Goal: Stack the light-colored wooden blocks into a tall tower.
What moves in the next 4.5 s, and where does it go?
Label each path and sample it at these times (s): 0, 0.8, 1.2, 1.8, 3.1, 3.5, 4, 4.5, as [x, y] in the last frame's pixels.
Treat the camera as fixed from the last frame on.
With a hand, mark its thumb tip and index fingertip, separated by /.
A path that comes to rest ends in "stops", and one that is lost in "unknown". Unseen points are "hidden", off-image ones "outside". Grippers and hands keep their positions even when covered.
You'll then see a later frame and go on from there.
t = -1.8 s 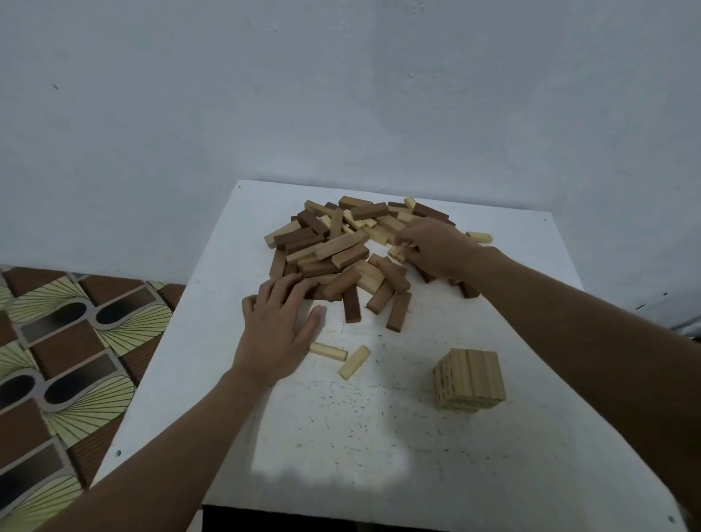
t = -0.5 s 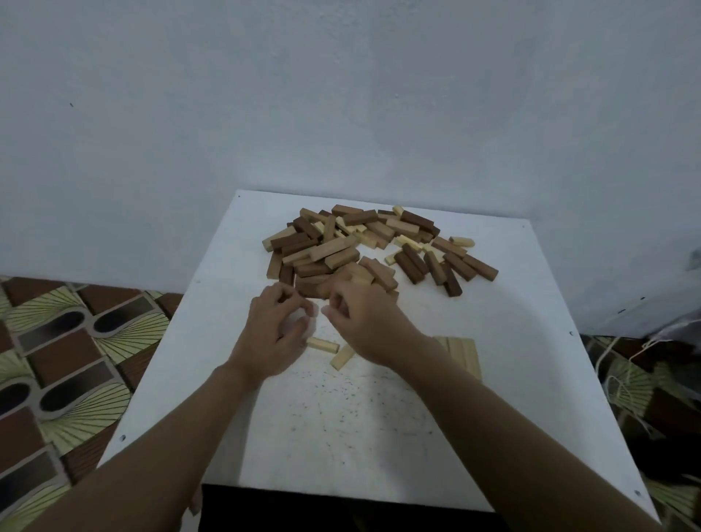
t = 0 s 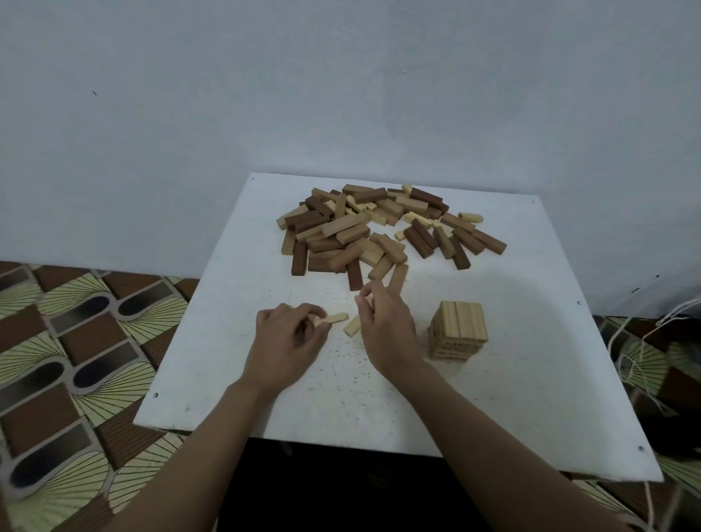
light wooden block: [353, 326] [347, 319] [344, 319] stops
light wooden block: hidden [357, 322] [356, 320] [353, 320] [344, 311] [343, 306] stops
left hand: [328, 322]/[325, 322] [342, 335]/[341, 300] [339, 338]/[341, 300] [334, 333]/[336, 298] [330, 329]/[331, 303] [343, 322]/[332, 305] [342, 333]/[316, 301] [320, 333]/[319, 307]
right hand: [361, 293]/[359, 300] [349, 336]/[351, 296] [343, 335]/[353, 295] [336, 339]/[344, 298] [346, 325]/[346, 308] [343, 332]/[346, 300] [356, 322]/[360, 299] [357, 333]/[363, 310]

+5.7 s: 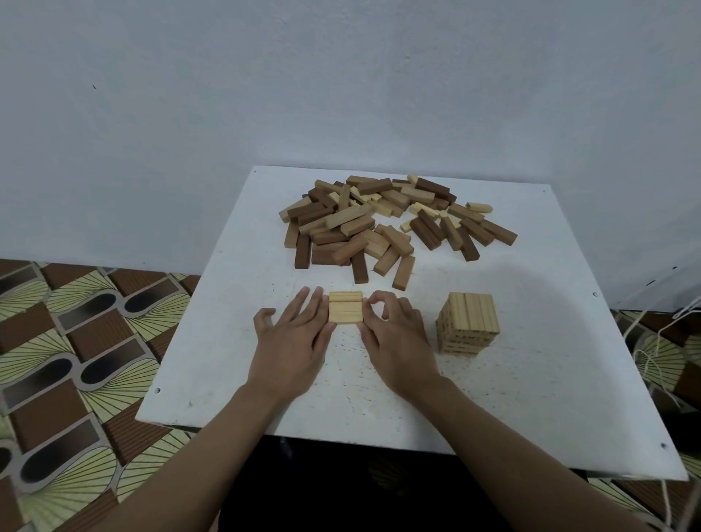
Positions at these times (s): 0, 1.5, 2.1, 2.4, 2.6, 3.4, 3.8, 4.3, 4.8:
left hand: [326, 322]/[325, 300] [343, 326]/[337, 284] [343, 325]/[338, 285] [343, 325]/[338, 286] [343, 325]/[338, 286] [343, 325]/[341, 292] [340, 324]/[342, 296] stops
right hand: [364, 324]/[369, 303] [359, 323]/[369, 296] [357, 323]/[366, 295] [358, 323]/[366, 296] [359, 323]/[366, 298] [363, 328]/[369, 310] [362, 328]/[371, 310] [361, 327]/[367, 309] [348, 324]/[350, 290]

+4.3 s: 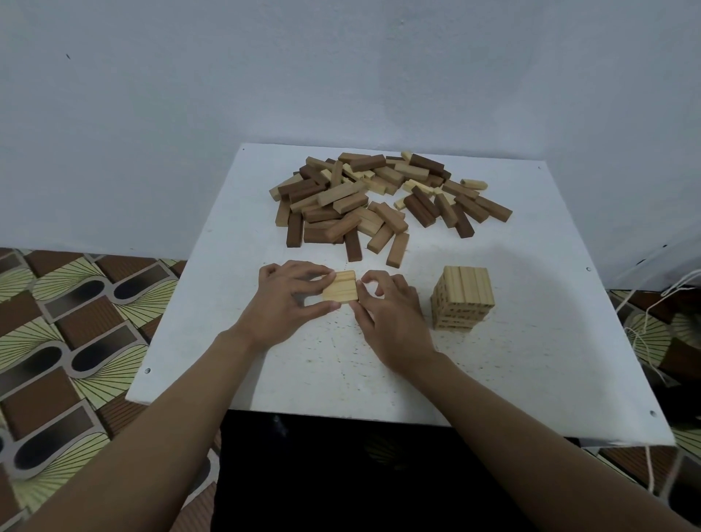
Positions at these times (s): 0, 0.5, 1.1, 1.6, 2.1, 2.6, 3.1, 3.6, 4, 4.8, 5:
light wooden block: [340, 296] [339, 296] [333, 298] [328, 263] [454, 251] [475, 287] stops
light wooden block: [341, 287] [340, 287] [332, 288] [327, 251] [453, 240] [474, 274] stops
light wooden block: [343, 276] [341, 277] [330, 278] [326, 240] [452, 228] [473, 263] stops
left hand: [338, 304]/[337, 274] [336, 302]/[336, 279] [337, 302]/[326, 276] [335, 272]/[326, 242] [458, 258]/[440, 226] [485, 296]/[463, 259] [482, 301]/[460, 263] [480, 301]/[461, 263] [481, 303]/[463, 264] [476, 302]/[467, 262] [478, 302]/[468, 262]
right hand: [355, 304]/[361, 287] [342, 302]/[343, 268] [342, 301]/[341, 270] [338, 262]/[339, 229] [457, 260]/[447, 224] [476, 296]/[471, 258] [472, 301]/[466, 258] [477, 302]/[475, 258] stops

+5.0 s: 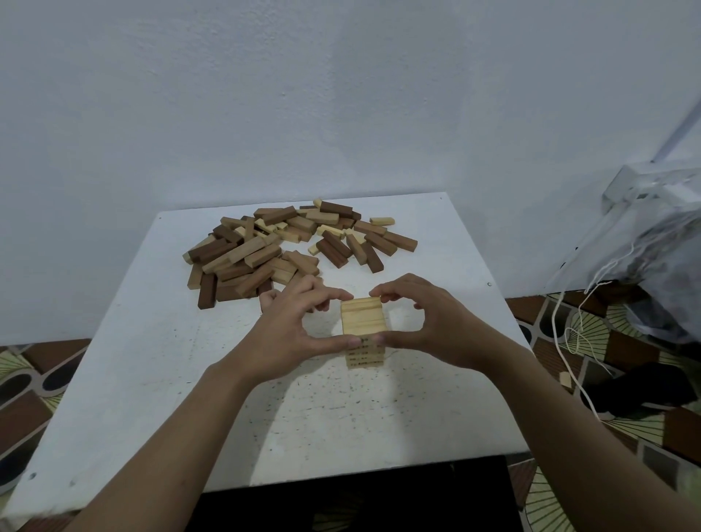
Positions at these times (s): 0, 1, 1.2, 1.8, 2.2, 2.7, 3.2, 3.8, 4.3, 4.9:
light wooden block: hidden hidden hidden hidden hidden hidden hidden [295, 227] [236, 288] [228, 328]
light wooden block: hidden hidden hidden hidden hidden hidden hidden [347, 247] [342, 245] [283, 331]
left hand: [358, 339]/[354, 300] [357, 345]/[350, 305] [358, 345]/[348, 306] [343, 324]/[340, 295] [306, 271]/[321, 271] [309, 242]/[312, 235] [318, 241]/[309, 242] [293, 221]/[293, 220] [241, 298]/[243, 278] [236, 326]/[234, 319]
right hand: [373, 335]/[369, 293] [375, 341]/[372, 296] [373, 340]/[372, 297] [379, 328]/[379, 287] [386, 269]/[381, 274] [357, 239]/[353, 239] [336, 228]/[335, 230] [341, 245]/[344, 235] [332, 239]/[334, 234] [258, 314]/[251, 317]

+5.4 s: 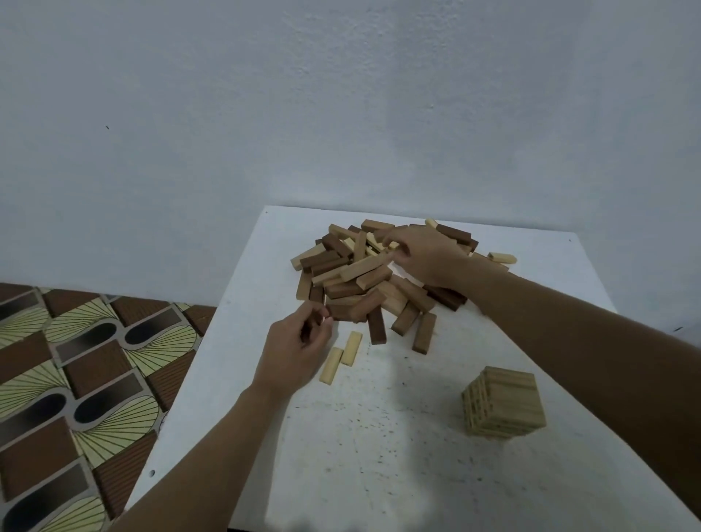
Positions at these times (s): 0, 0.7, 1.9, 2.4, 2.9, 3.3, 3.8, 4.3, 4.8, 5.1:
light wooden block: [331, 365] [331, 365] [324, 378] [318, 380] [323, 379] [326, 376] [337, 378] stops
light wooden block: [352, 348] [352, 348] [352, 348] [352, 348] [352, 348] [352, 348] [347, 362] stops
light wooden block: hidden [376, 241] [373, 360] [361, 377] stops
left hand: [329, 319]/[329, 325] [330, 318]/[332, 321] [352, 399]/[349, 360] [350, 405]/[342, 359] [339, 404]/[340, 361] [330, 403]/[337, 357] [345, 401]/[346, 355] stops
right hand: [392, 249]/[381, 245] [390, 245]/[390, 238] [397, 358]/[381, 355] [385, 397]/[363, 356] [349, 397]/[352, 354] [357, 398]/[358, 368] [362, 394]/[356, 355] [350, 399]/[360, 343] [347, 402]/[346, 362] [347, 395]/[347, 354]

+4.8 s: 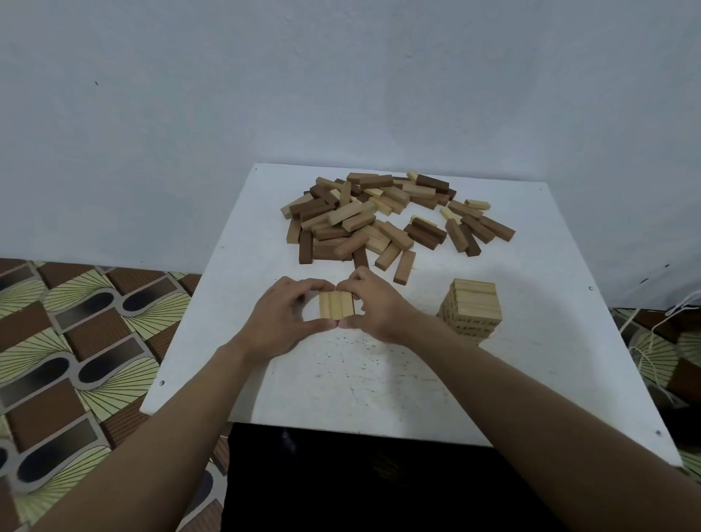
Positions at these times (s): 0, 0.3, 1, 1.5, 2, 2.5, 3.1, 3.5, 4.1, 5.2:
light wooden block: [325, 306] [325, 304] [450, 242] [471, 282] [468, 289] stops
light wooden block: [336, 305] [336, 304] [465, 244] [485, 285] [483, 292] stops
light wooden block: [347, 304] [347, 304] [483, 245] [502, 286] [498, 293] stops
left hand: [335, 321]/[332, 286] [334, 322]/[333, 285] [463, 272]/[467, 217] [486, 308]/[485, 255] [483, 316]/[483, 265] [483, 321]/[480, 263] [480, 324]/[479, 256] [479, 324]/[472, 275] [489, 324]/[478, 267] [486, 326]/[480, 268]
right hand: [335, 324]/[334, 292] [335, 318]/[335, 286] [463, 270]/[459, 224] [486, 303]/[479, 258] [483, 313]/[477, 267] [482, 314]/[477, 269] [490, 324]/[484, 268] [488, 321]/[483, 274] stops

